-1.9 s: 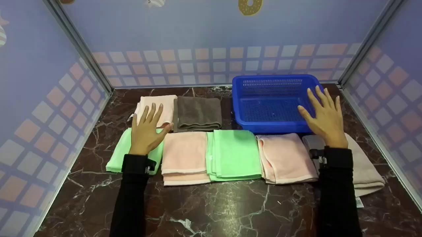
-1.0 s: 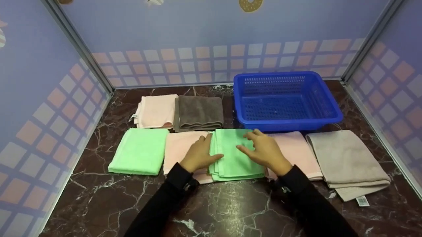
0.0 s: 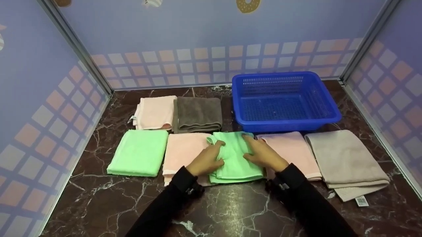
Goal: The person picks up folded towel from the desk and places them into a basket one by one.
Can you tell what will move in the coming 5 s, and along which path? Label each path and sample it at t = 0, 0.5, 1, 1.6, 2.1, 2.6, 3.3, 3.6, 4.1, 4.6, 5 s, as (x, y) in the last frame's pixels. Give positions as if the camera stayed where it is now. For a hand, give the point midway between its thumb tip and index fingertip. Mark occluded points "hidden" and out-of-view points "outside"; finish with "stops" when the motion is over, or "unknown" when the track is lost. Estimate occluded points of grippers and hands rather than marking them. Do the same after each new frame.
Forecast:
folded green towel: (235, 157) (225, 145) (254, 105) (262, 101) (262, 107) stops
folded pink towel: (185, 155) (185, 155) (185, 155) (185, 155) (185, 155) (185, 155) (185, 155) (190, 156) (195, 156) (230, 159) (232, 159)
left hand: (221, 149) (213, 140) (239, 109) (245, 106) (243, 109) (246, 105) (208, 117) (183, 151) (194, 153) (225, 154) (216, 150)
right hand: (240, 142) (231, 137) (260, 101) (267, 99) (269, 110) (270, 112) (269, 110) (269, 116) (271, 117) (271, 118) (264, 115)

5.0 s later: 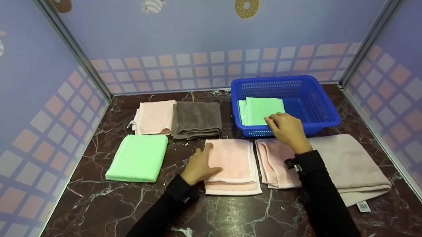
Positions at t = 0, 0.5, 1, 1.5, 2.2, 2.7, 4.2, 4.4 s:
folded pink towel: (231, 167) (231, 166) (230, 166) (227, 144) (265, 100) (261, 109) stops
left hand: (216, 155) (217, 158) (218, 161) (215, 136) (249, 101) (247, 114) (218, 109) (202, 118)
right hand: (264, 119) (241, 147) (236, 155) (234, 135) (271, 95) (270, 107) (268, 116) (268, 120)

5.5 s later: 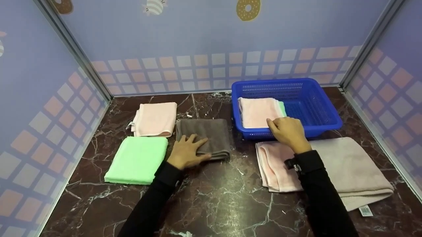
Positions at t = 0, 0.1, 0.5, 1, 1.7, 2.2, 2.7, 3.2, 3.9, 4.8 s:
folded brown towel: (204, 139) (205, 144) (210, 158) (221, 161) (232, 165) (230, 166) (227, 161) (246, 122) (265, 105) (263, 110)
left hand: (207, 143) (208, 148) (207, 153) (211, 152) (216, 152) (217, 154) (211, 148) (233, 117) (252, 106) (250, 110)
right hand: (271, 123) (271, 123) (270, 124) (270, 123) (246, 138) (242, 143) (235, 147) (258, 110) (275, 99) (271, 108)

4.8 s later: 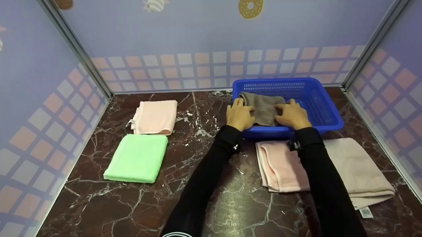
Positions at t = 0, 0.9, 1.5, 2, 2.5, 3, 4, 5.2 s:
folded green towel: (137, 158) (141, 159) (200, 165) (206, 167) (224, 167) (226, 168) (226, 153) (264, 102)
left hand: (251, 109) (145, 141) (199, 145) (199, 161) (215, 163) (215, 162) (215, 151) (249, 105)
right hand: (273, 108) (279, 124) (278, 123) (278, 123) (272, 122) (242, 140) (235, 144) (278, 98)

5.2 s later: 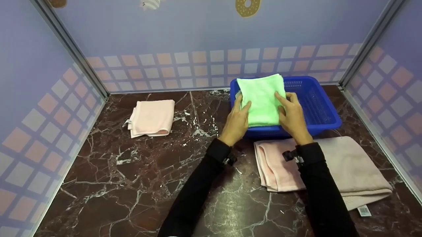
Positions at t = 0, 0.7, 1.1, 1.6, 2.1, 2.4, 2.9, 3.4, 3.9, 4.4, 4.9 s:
folded green towel: (262, 101) (257, 106) (257, 106) (257, 107) (258, 107) (204, 108) stops
blue plastic basket: (285, 107) (285, 107) (285, 107) (285, 107) (285, 107) (284, 107) (275, 107) (240, 105) (227, 106) stops
left hand: (247, 104) (245, 110) (246, 112) (248, 112) (258, 125) (255, 124) (246, 123) (213, 123) (199, 125) (199, 126) (203, 128)
right hand: (275, 97) (271, 106) (270, 107) (272, 106) (274, 103) (288, 104) (303, 112) (283, 137) (280, 148) stops

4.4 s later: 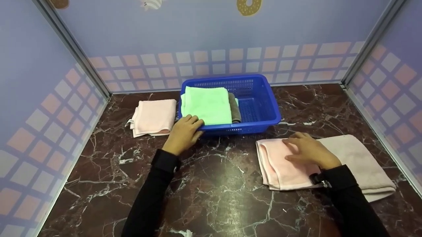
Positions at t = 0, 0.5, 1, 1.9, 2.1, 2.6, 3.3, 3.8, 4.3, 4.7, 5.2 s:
folded pink towel: (287, 164) (286, 164) (276, 166) (249, 168) (246, 169) (251, 160) (253, 113) (251, 98) (248, 106) stops
left hand: (201, 125) (205, 127) (220, 137) (232, 154) (232, 155) (236, 156) (238, 114) (237, 99) (238, 112) (238, 114) (244, 106)
right hand: (281, 147) (281, 147) (270, 148) (256, 153) (255, 153) (257, 149) (264, 109) (260, 93) (256, 107) (253, 112) (249, 107)

